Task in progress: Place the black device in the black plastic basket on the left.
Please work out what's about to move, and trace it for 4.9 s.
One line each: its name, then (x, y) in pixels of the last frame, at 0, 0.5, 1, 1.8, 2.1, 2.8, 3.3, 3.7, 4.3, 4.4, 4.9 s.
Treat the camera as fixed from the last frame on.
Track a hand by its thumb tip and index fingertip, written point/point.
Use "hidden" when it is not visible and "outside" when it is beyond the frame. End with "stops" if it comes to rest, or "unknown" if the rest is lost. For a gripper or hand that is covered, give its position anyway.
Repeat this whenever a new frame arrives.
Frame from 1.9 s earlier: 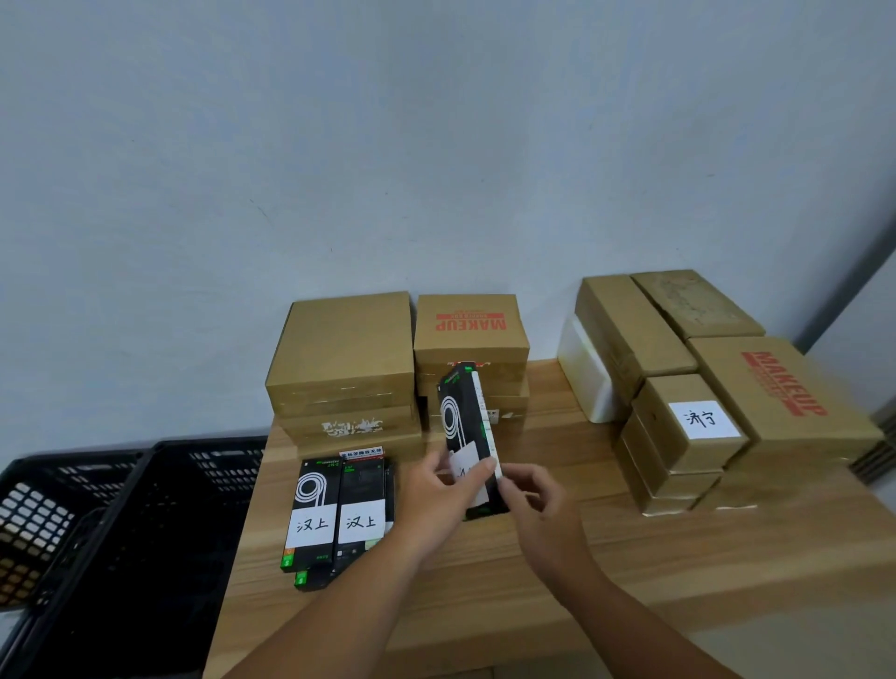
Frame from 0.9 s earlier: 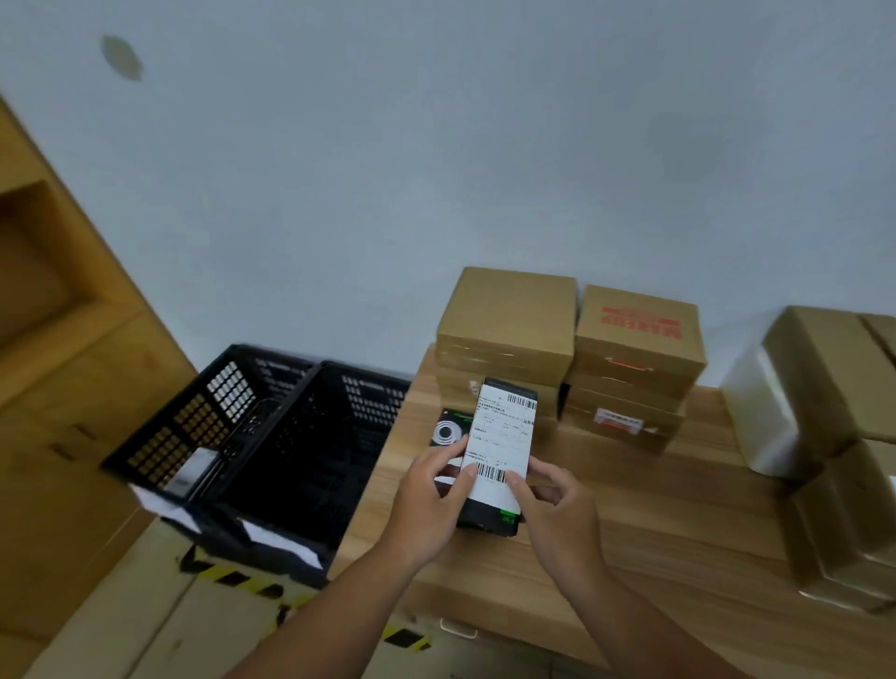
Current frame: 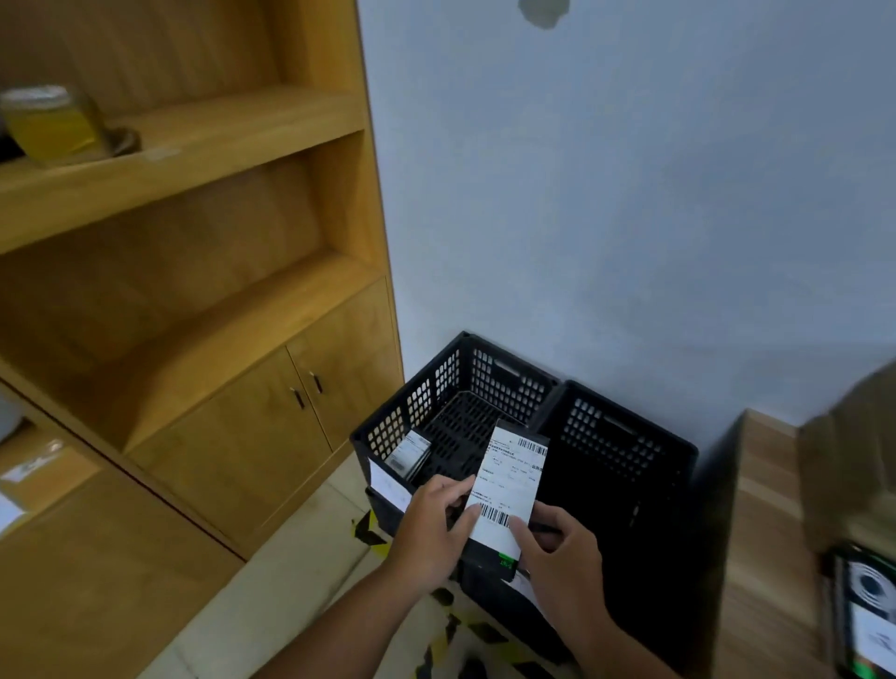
black cable box with white labels: (505, 496) (429, 405) (412, 419) (405, 451) (405, 445) (416, 446) stops
left hand: (478, 503)/(476, 471) (405, 400)/(409, 386) (393, 410)/(397, 408) (404, 450)/(404, 449) (404, 447)/(404, 447) (484, 406)/(507, 397) (810, 637)/(832, 608) outside outside outside outside
right hand: (512, 521)/(518, 508) (427, 412)/(436, 402) (401, 424)/(414, 420) (405, 466)/(411, 464) (408, 462)/(417, 459) (499, 410)/(530, 397) outside outside outside outside outside

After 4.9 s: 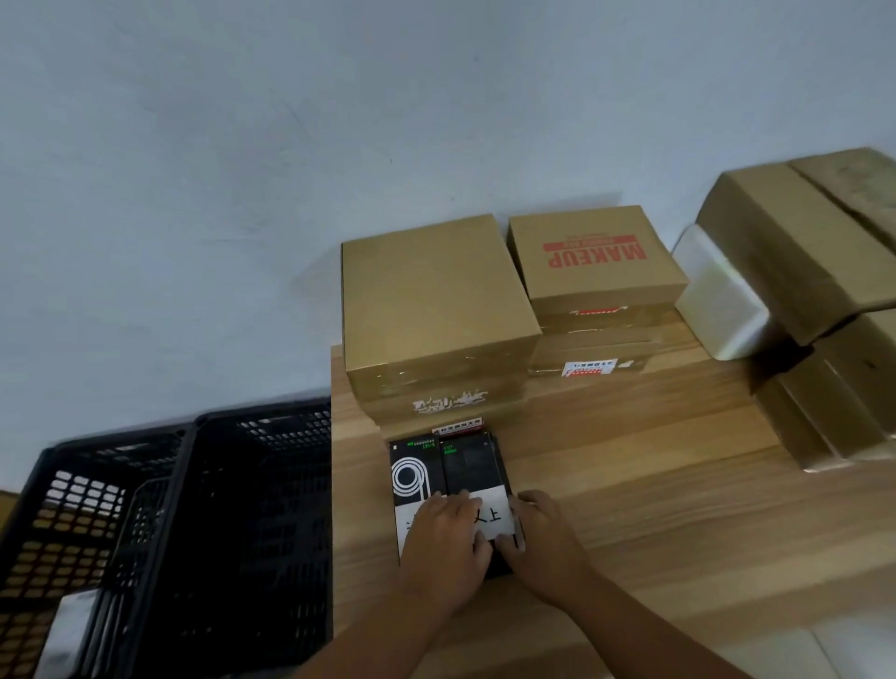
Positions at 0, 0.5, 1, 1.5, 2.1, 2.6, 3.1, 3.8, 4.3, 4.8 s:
plain black box with white labels: (480, 497) (483, 502) (501, 509) (523, 476) (521, 436) (509, 463) (324, 567) outside outside (63, 626)
left hand: (481, 529)/(476, 494) (481, 536)/(481, 480) (482, 521)/(473, 473) (483, 511)/(470, 455) (530, 494)/(470, 421) (483, 477)/(470, 441) (246, 624)/(232, 573) outside outside (5, 649)/(4, 627)
right hand: (499, 534)/(500, 503) (500, 513)/(500, 502) (524, 526)/(526, 501) (551, 504)/(551, 474) (554, 496)/(569, 435) (551, 498)/(563, 448) (339, 612)/(333, 578) outside outside (22, 657)/(38, 636)

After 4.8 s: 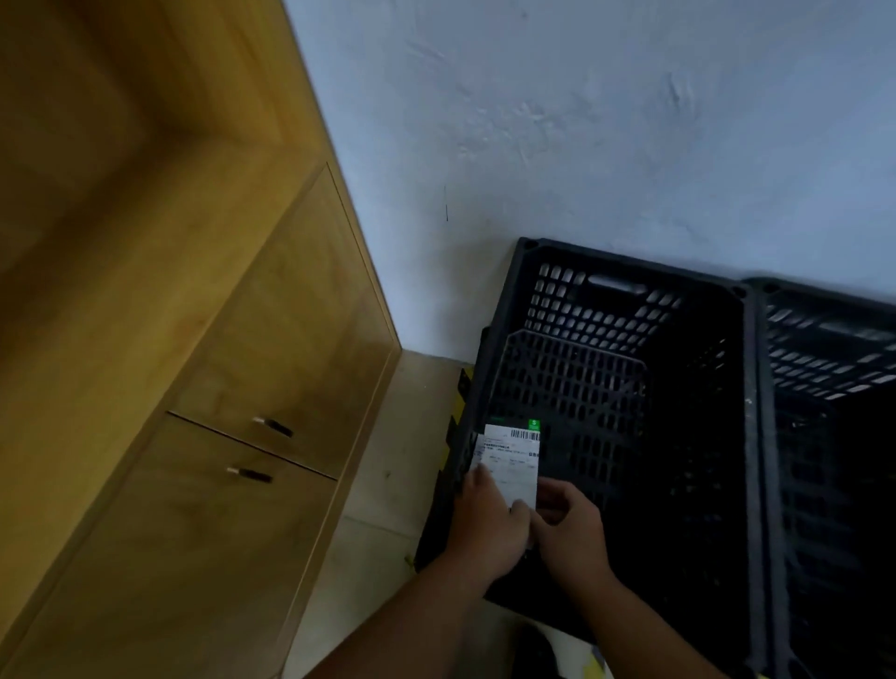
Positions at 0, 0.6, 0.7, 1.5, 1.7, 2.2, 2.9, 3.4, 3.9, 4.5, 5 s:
plain black box with white labels: (510, 479) (496, 486) (495, 482) hidden hidden hidden (497, 492) stops
left hand: (516, 492)/(480, 453) (523, 494)/(505, 458) (527, 500)/(512, 460) unknown
right hand: (519, 510)/(531, 489) (506, 520)/(503, 506) (516, 528)/(516, 507) unknown

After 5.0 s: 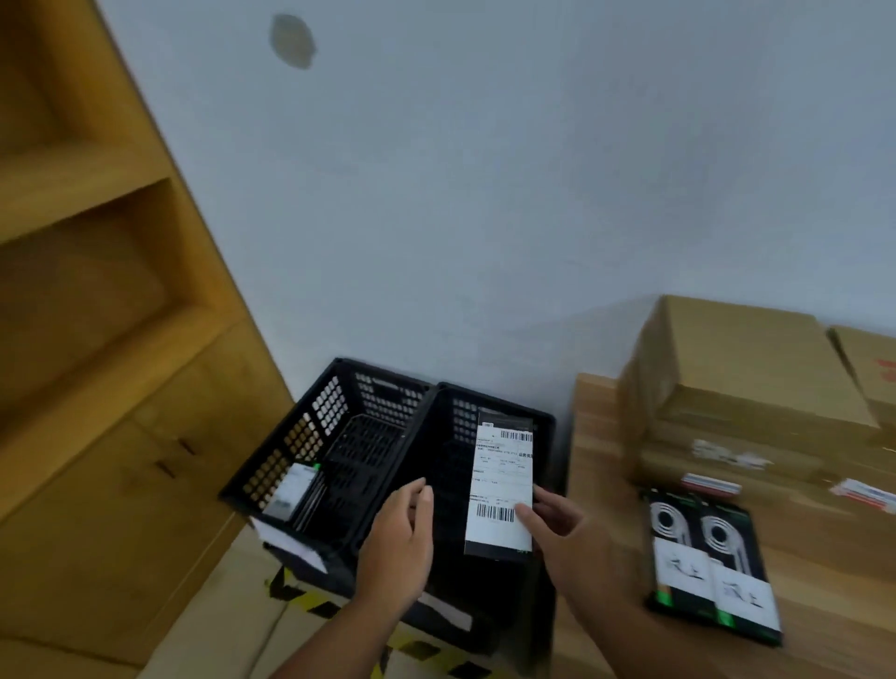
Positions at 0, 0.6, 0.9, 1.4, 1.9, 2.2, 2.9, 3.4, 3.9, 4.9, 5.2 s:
black cable box with white labels: (501, 484) (315, 477) (298, 463) (297, 486) (301, 493) (291, 485) hidden hidden hidden (292, 481) (292, 481)
left hand: (418, 485)/(422, 476) (216, 468)/(224, 455) (221, 440)/(228, 435) (229, 436)/(235, 431) (221, 437)/(231, 436) (223, 438)/(232, 435) (377, 491)/(392, 481) (605, 559)/(622, 543) (749, 565)/(743, 543) (754, 616)/(744, 582) (754, 621)/(742, 574)
right hand: (509, 514)/(516, 488) (300, 482)/(318, 468) (285, 463)/(302, 454) (286, 483)/(299, 482) (282, 503)/(297, 498) (280, 486)/(307, 478) (429, 532)/(482, 507) (675, 643)/(734, 620) (788, 628)/(814, 601) (759, 599)/(760, 591) (770, 604)/(775, 592)

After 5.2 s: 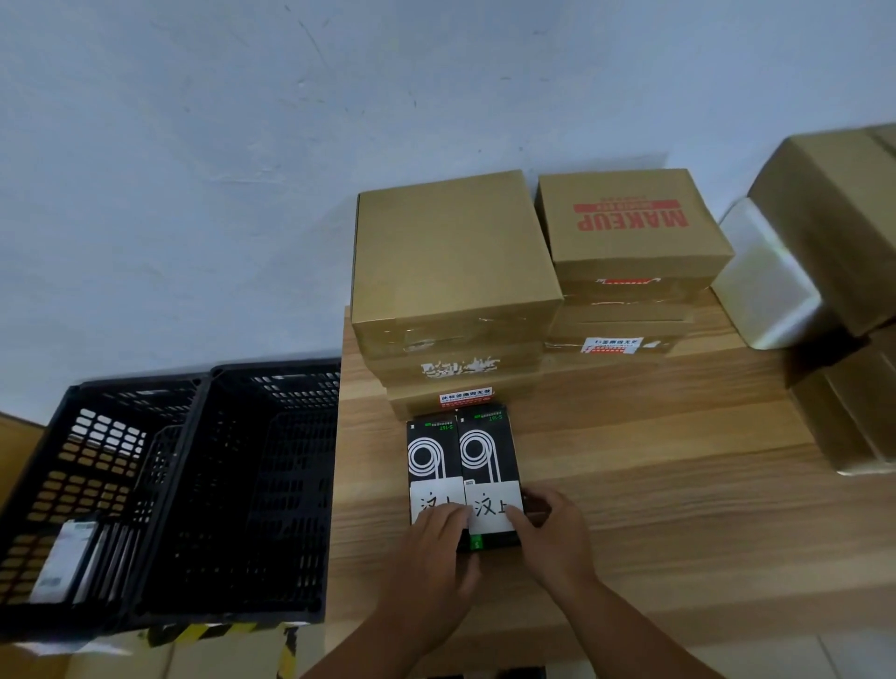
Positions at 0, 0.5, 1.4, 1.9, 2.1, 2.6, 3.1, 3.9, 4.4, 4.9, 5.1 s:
black cable box with white labels: (490, 475) (536, 438) (547, 460) (542, 446) (504, 453) (239, 519) outside outside (4, 559) (55, 561) (56, 560)
left hand: (479, 548)/(473, 498) (519, 488)/(508, 439) (528, 470)/(551, 473) (505, 467)/(504, 422) (459, 467)/(466, 429) (155, 599)/(169, 564) outside outside outside outside outside
right hand: (511, 508)/(519, 488) (562, 485)/(569, 462) (570, 495)/(576, 462) (573, 484)/(584, 449) (534, 485)/(538, 450) (254, 555)/(250, 521) outside outside outside/(18, 563) (51, 580)/(65, 572) (47, 586)/(64, 577)

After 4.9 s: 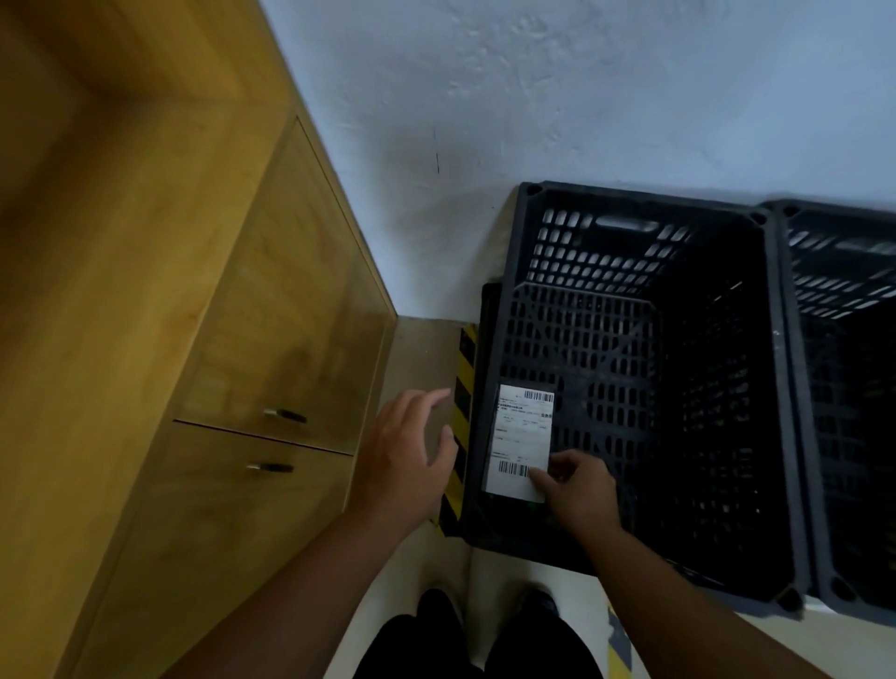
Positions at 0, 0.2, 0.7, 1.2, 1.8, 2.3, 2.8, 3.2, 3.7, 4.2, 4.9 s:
black cable box with white labels: (519, 444) (519, 442) (546, 433) stops
left hand: (446, 428)/(446, 392) (434, 426)/(436, 392) (513, 455)/(524, 418) unknown
right hand: (532, 472)/(544, 464) (524, 479)/(541, 471) (653, 436)/(685, 462) unknown

